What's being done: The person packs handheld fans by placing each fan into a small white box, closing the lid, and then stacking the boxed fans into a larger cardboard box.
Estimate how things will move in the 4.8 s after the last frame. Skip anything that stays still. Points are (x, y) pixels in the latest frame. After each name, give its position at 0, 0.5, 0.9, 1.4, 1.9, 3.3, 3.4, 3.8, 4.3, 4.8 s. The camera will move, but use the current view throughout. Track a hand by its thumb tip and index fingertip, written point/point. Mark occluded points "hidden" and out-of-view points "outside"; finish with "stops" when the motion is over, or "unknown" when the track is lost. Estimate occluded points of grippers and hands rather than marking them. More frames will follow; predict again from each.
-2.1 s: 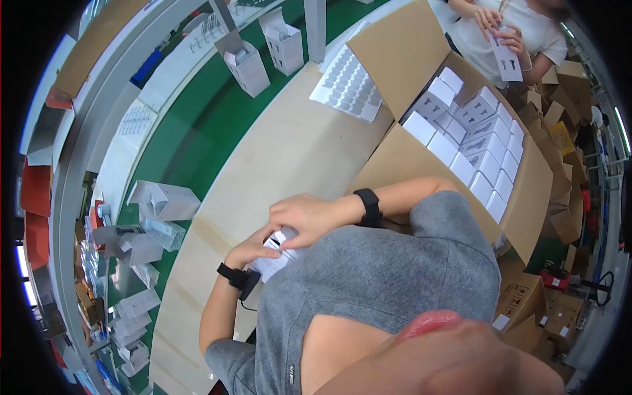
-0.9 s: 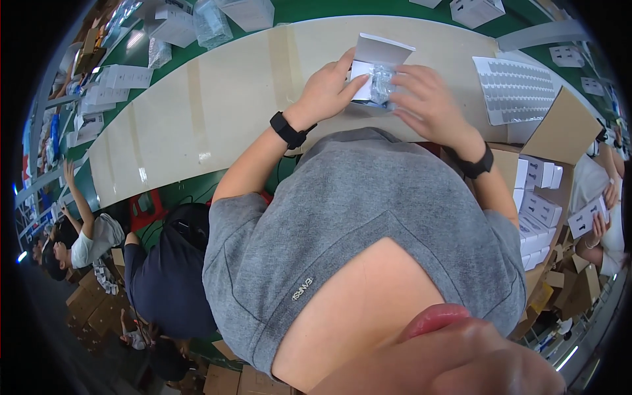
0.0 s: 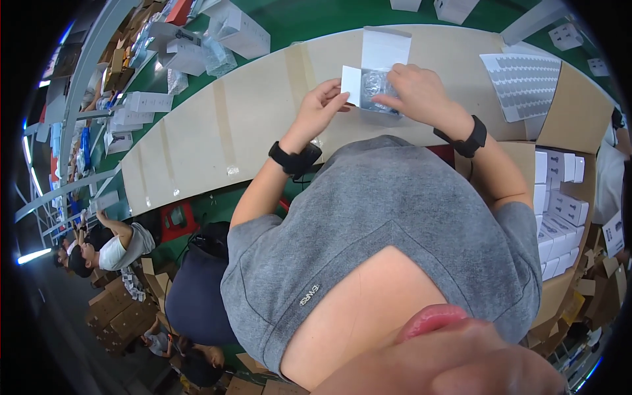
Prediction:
small white fan box: (377, 87) (398, 93) (379, 93) (379, 89) (374, 94) (377, 102) (376, 95) (371, 63) outside outside
left hand: (352, 96)/(350, 83) (388, 108)/(394, 98) (375, 91)/(377, 89) (371, 75)/(373, 67) (357, 83)/(359, 65) (356, 88)/(356, 66) (353, 86)/(351, 64) (358, 50)/(341, 11) (389, 113)/(380, 70) (392, 127)/(398, 111)
right hand: (382, 88)/(399, 85) (416, 91)/(418, 97) (402, 81)/(406, 83) (407, 90)/(401, 79) (395, 87)/(378, 69) (401, 87)/(390, 68) (403, 88)/(398, 55) (391, 68)/(408, 37) outside (504, 21)/(496, 19)

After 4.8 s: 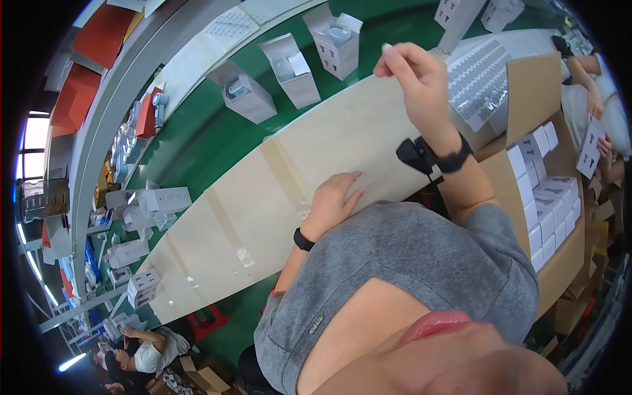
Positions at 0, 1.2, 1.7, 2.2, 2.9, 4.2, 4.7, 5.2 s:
small white fan box: hidden (467, 147) (486, 153) (525, 141) (323, 178) (347, 132) (355, 137) (360, 142)
left hand: (359, 189)/(358, 173) (390, 180)/(392, 170) (402, 181)/(404, 172) (404, 164)/(410, 114) (325, 174)/(354, 161) (341, 126)/(335, 118) (329, 128)/(328, 118) (351, 155)/(342, 148)
right hand: (386, 54)/(382, 55) (483, 141)/(486, 130) (483, 155)/(495, 133) (528, 162)/(557, 128) (362, 204)/(329, 184) (367, 123)/(364, 110) (381, 155)/(376, 146) (380, 131)/(377, 124)

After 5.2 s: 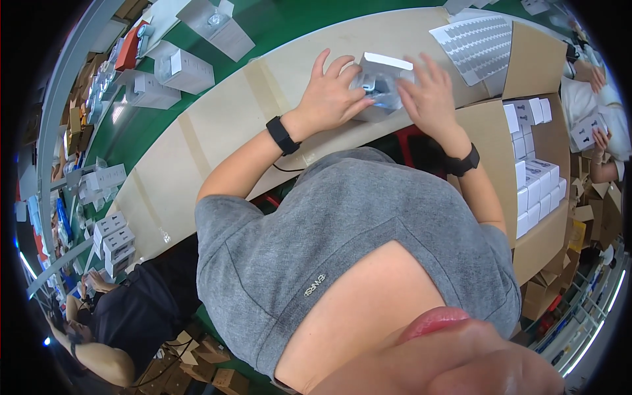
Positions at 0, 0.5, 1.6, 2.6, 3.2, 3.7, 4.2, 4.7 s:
small white fan box: (379, 91) (374, 89) (362, 89) (368, 96) (375, 90) (270, 43) (229, 47) (229, 47)
small white fan box: (533, 97) (533, 97) (533, 97) (533, 97) (533, 97) (533, 97) (533, 97) (537, 142)
left hand: (371, 105)/(359, 95) (361, 90)/(358, 78) (360, 103)/(359, 81) (321, 114)/(320, 73) (373, 112)/(333, 28) (278, 40)/(226, 33) (295, 88)/(264, 73) (378, 110)/(383, 98)
right hand: (405, 85)/(402, 77) (402, 99)/(404, 87) (396, 89)/(400, 67) (386, 90)/(393, 89) (365, 124)/(366, 70) (451, 89)/(438, 81) (534, 155)/(543, 154) (509, 142)/(530, 136)

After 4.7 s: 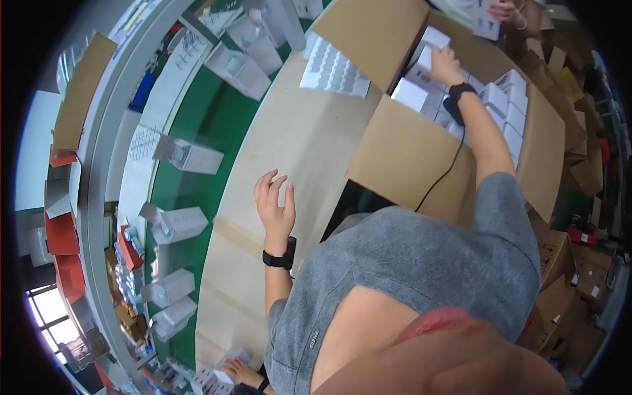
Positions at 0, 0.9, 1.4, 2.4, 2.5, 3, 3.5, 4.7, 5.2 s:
small white fan box: (427, 62) (295, 228) (292, 230) (265, 167) (273, 162) (287, 150) (284, 154) (305, 147) (308, 149)
left hand: (292, 188)/(286, 177) (315, 214)/(314, 168) (299, 230)/(304, 190) (269, 173)/(256, 158) (264, 171)/(256, 154) (282, 166)/(269, 140) (263, 158)/(253, 146) (301, 154)/(295, 150) (310, 147)/(303, 144)
right hand: (426, 77)/(435, 52) (329, 207)/(300, 202) (323, 160)/(310, 150) (284, 194)/(285, 185) (288, 183)/(287, 174) (321, 166)/(313, 158) (298, 152)/(288, 147) (328, 141)/(324, 141) (320, 140)/(318, 139)

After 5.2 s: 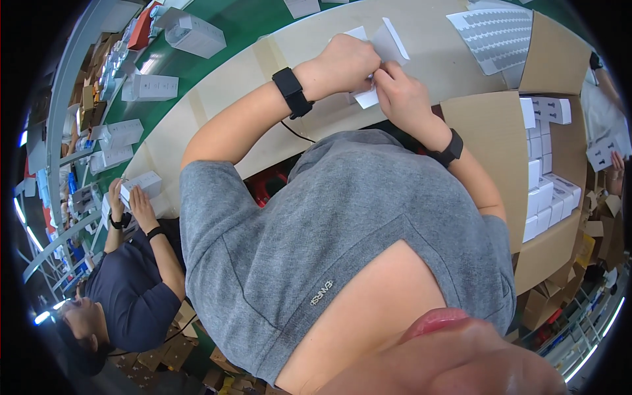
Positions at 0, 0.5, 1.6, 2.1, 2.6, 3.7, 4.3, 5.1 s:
small white fan box: (367, 77) (336, 82) (312, 114) (191, 64) (202, 34) hidden hidden hidden
small white fan box: hidden hidden hidden hidden (528, 131) (551, 137) (372, 143) (290, 112)
left hand: (367, 79)/(364, 70) (351, 97)/(353, 78) (298, 124)/(311, 87) (175, 61)/(163, 60) (220, 27)/(199, 27) (159, 48)/(185, 27) outside (257, 69)/(269, 46)
right hand: (383, 81)/(382, 79) (334, 106)/(319, 90) (364, 136)/(352, 121) (512, 99)/(516, 79) (553, 159)/(563, 147) (520, 138)/(532, 117) (434, 153)/(371, 82) (308, 111)/(284, 91)

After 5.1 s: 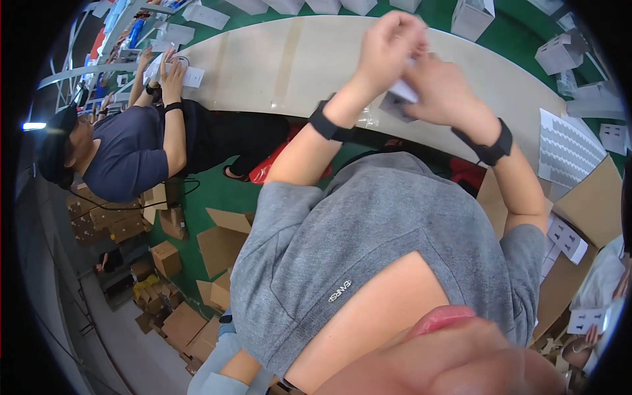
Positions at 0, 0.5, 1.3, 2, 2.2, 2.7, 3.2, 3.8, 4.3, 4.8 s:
small white fan box: (403, 89) (447, 106) (434, 133) (453, 104) (454, 101) (448, 103) (445, 97) (449, 90) (453, 106) (471, 130)
left hand: (410, 35)/(426, 26) (442, 134)/(445, 69) (436, 138)/(469, 109) (450, 103)/(450, 77) (447, 100)/(450, 79) (441, 103)/(439, 81) (432, 81)/(441, 63) (450, 105)/(455, 92) (442, 131)/(443, 126) (464, 152)/(462, 139)
right hand: (415, 100)/(405, 70) (461, 103)/(466, 71) (541, 145)/(534, 125) (478, 125)/(484, 114) (468, 132)/(466, 118) (459, 139)/(463, 131) (462, 110)/(458, 100) (470, 110)/(468, 101) (469, 122)/(466, 114) (490, 139)/(480, 121)

